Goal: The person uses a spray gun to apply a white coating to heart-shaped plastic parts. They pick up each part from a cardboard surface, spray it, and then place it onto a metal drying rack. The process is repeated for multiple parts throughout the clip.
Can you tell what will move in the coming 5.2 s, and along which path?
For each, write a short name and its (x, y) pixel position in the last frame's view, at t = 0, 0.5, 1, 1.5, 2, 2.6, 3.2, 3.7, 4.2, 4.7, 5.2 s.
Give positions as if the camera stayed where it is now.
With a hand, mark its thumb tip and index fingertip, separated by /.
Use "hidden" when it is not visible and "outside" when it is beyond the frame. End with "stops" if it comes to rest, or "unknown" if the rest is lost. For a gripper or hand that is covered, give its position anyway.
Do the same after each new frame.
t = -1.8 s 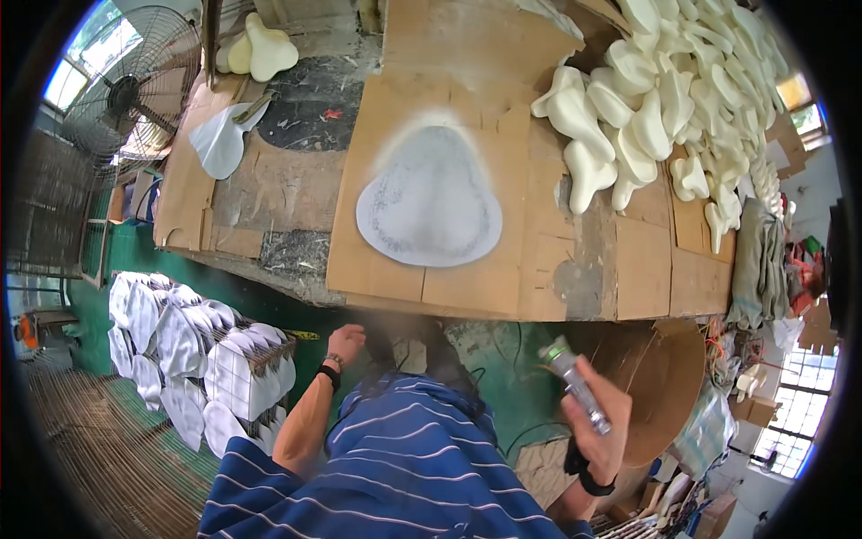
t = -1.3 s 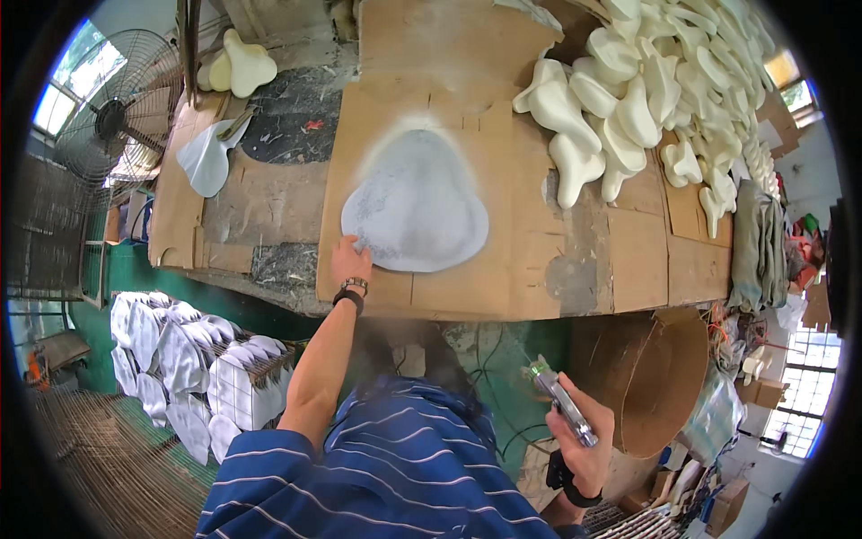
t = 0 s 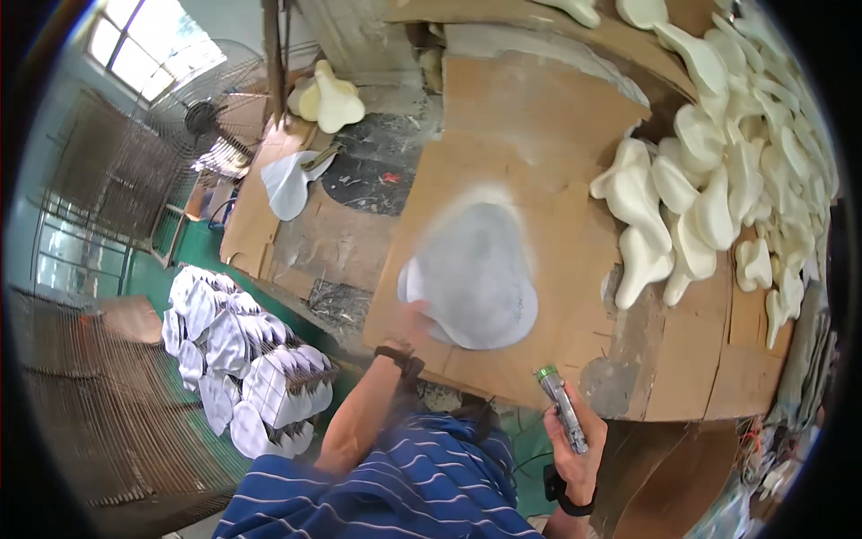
metal spray gun with green nozzle: (563, 410) (457, 374) (347, 359) (298, 358) (294, 356) (262, 360) (295, 350) (330, 349) (377, 364) (487, 396) (543, 492)
white heart-shaped saddle cover: (474, 276) (284, 263) (245, 342) (228, 384) (281, 387) stops
metal wire grid shelf: hidden hidden hidden hidden hidden (119, 433) (162, 410) (231, 348) stops
left hand: (427, 300)/(429, 298) (266, 277)/(286, 241) (240, 362)/(242, 343) (217, 392)/(216, 385) (280, 419)/(289, 434) (150, 433)/(141, 436) (151, 432)/(142, 433) (308, 371)/(309, 367) (352, 403)/(355, 402) (361, 404)/(365, 402) (378, 398)/(379, 394)
right hand: (549, 416)/(566, 384) (449, 385)/(460, 356) (345, 373)/(347, 356) (297, 370)/(301, 359) (293, 367)/(296, 351) (262, 371)/(260, 357) (296, 361)/(292, 341) (329, 361)/(326, 340) (374, 378)/(370, 355) (487, 414)/(495, 380) (530, 500)/(560, 472)

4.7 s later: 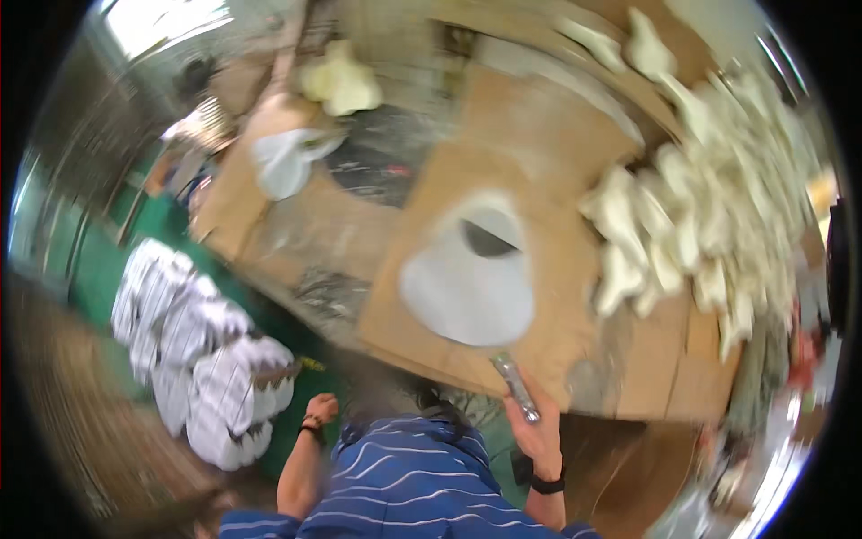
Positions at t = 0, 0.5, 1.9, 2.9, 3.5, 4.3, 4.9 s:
metal spray gun with green nozzle: (516, 387) (567, 471) (532, 510) (540, 481) (546, 491) (549, 494) (558, 501)
left hand: (336, 404)/(338, 401) (354, 398)/(355, 393) (355, 396)/(355, 387) (343, 407)/(347, 401) stops
right hand: (516, 404)/(523, 372) (556, 480)/(580, 451) (518, 519)/(541, 490) (527, 491)/(545, 457) (537, 500)/(558, 467) (538, 500)/(561, 471) (552, 511)/(575, 481)

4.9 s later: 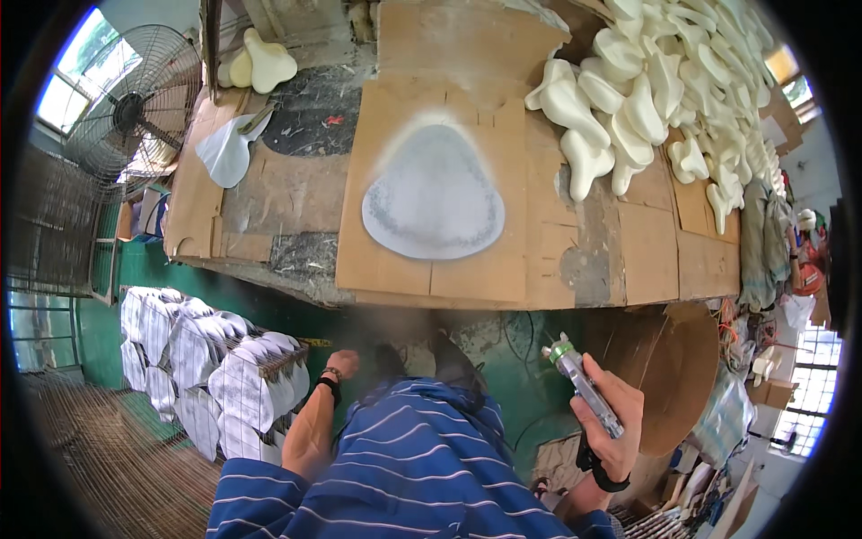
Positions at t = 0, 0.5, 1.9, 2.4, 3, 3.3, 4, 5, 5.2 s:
metal spray gun with green nozzle: (585, 387) (562, 383) (557, 278) (475, 262) (274, 316) (244, 333) (255, 333) (575, 342) (576, 325)
white heart-shaped saddle cover: (434, 197) (434, 197) (444, 120) (269, 290) (217, 452) (214, 446) (249, 441) stops
left hand: (358, 360)/(358, 353) (362, 345)/(363, 342) (401, 138)/(396, 119) (244, 328)/(231, 301) (210, 456)/(206, 450) (213, 476)/(209, 473) (337, 363)/(340, 362) (347, 343)/(348, 338) (355, 336)/(355, 331)
right hand: (581, 403)/(595, 357) (546, 405)/(561, 367) (553, 292)/(551, 263) (469, 282)/(477, 263) (273, 333)/(288, 319) (245, 351)/(258, 335) (257, 354)/(267, 335) (563, 355)/(577, 319) (571, 340)/(579, 304)

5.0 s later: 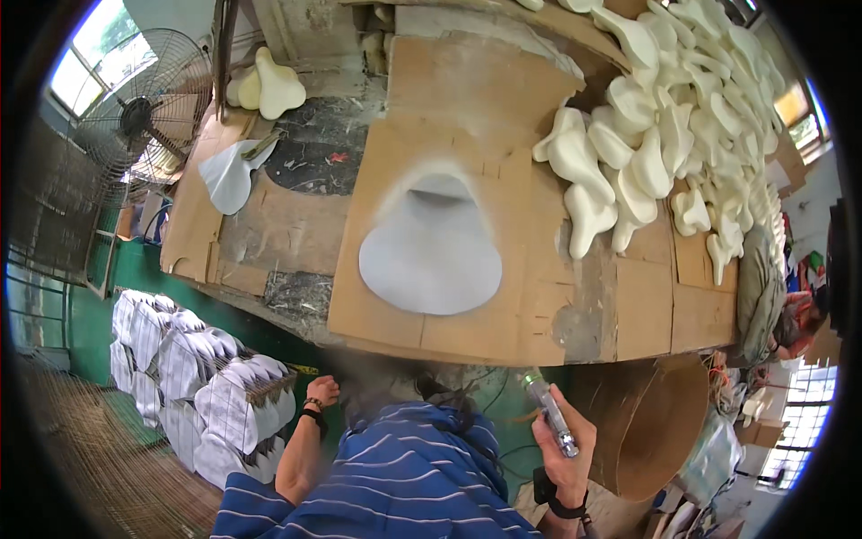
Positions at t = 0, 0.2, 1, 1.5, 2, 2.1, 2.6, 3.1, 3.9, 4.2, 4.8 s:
metal spray gun with green nozzle: (551, 414) (553, 397) (467, 358) (556, 388) (537, 425) (546, 433) (562, 428) (511, 438) (542, 434) (546, 424) (542, 450)
left hand: (332, 382)/(333, 377) (339, 377)/(340, 371) (330, 438)/(332, 431) (330, 397)/(330, 393) (333, 396)/(338, 390) (324, 398)/(331, 395) (331, 392)/(333, 387) (325, 408)/(327, 401) (340, 399)/(342, 394) (342, 401)/(344, 395) (345, 393)/(348, 386)
right hand: (538, 425)/(554, 392) (547, 411)/(558, 377) (463, 373)/(460, 343) (543, 401)/(554, 363) (530, 441)/(533, 401) (537, 452)/(544, 412) (546, 435)/(568, 404) (503, 451)/(512, 413) (531, 449)/(545, 412) (533, 437)/(550, 400) (536, 461)/(552, 423)

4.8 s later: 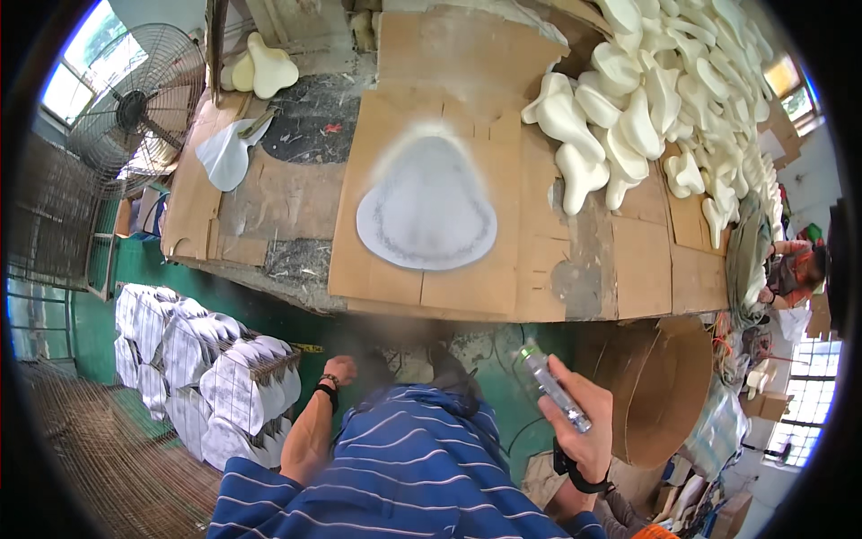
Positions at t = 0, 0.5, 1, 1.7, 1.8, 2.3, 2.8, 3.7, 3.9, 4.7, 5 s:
metal spray gun with green nozzle: (554, 387) (531, 375) (573, 371) (567, 311) (564, 312) (522, 343) (545, 325) (428, 286) (353, 271) (173, 309) (173, 309)
white heart-shaped saddle cover: (427, 208) (427, 208) (426, 206) (428, 209) (427, 210) (431, 209) (430, 206) (235, 263) (214, 357) (171, 424) (154, 423)
left hand: (348, 363)/(351, 356) (351, 354)/(350, 348) (366, 249)/(360, 241) (363, 250)/(352, 246) (363, 251)/(352, 248) (370, 246)/(368, 244) (378, 241)/(378, 237) (199, 316)/(188, 278) (208, 392)/(190, 364) (176, 439)/(171, 430) (159, 436)/(154, 430)
right hand: (548, 400)/(561, 356) (513, 399)/(530, 361) (547, 394)/(565, 361) (548, 357)/(552, 314) (549, 356)/(552, 313) (520, 380)/(524, 334) (534, 356)/(537, 316) (450, 311)/(440, 278) (378, 285)/(373, 256) (196, 354)/(215, 356) (142, 404)/(153, 410)

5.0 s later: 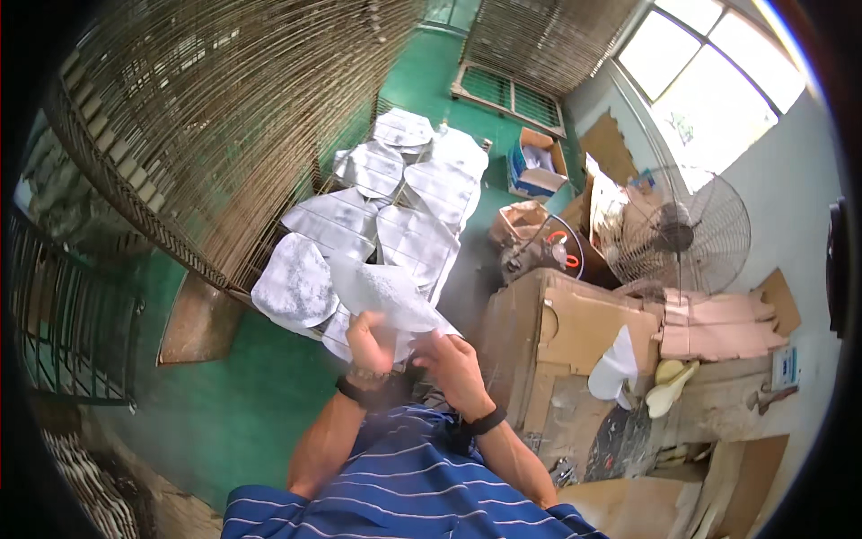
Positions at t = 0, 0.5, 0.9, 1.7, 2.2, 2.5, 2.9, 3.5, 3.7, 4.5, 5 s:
white heart-shaped saddle cover: (295, 282) (295, 282) (295, 282) (295, 282) (295, 282) (295, 282) (296, 284) (365, 173) (367, 138) (376, 162) (376, 162)
white heart-shaped saddle cover: (389, 299) (437, 274) (480, 183) (424, 87) (402, 129) stops
left hand: (377, 317)/(376, 290) (397, 274)/(392, 264) (315, 54)/(310, 20) (288, 66)/(263, 39) (301, 48)/(291, 23) (309, 51)/(303, 24) (301, 50)/(287, 25) (292, 57)/(286, 29) (302, 55)/(298, 26) (307, 56)/(301, 30) (317, 62)/(312, 38)
right hand: (439, 334)/(422, 334) (469, 252)/(457, 247) (493, 174)/(489, 174) (439, 77)/(434, 74) (378, 173)/(374, 177) (352, 264)/(355, 270) (337, 293)/(339, 294) (370, 160)/(368, 162) (386, 124)/(380, 125) (427, 276)/(425, 276) (500, 381)/(501, 378)

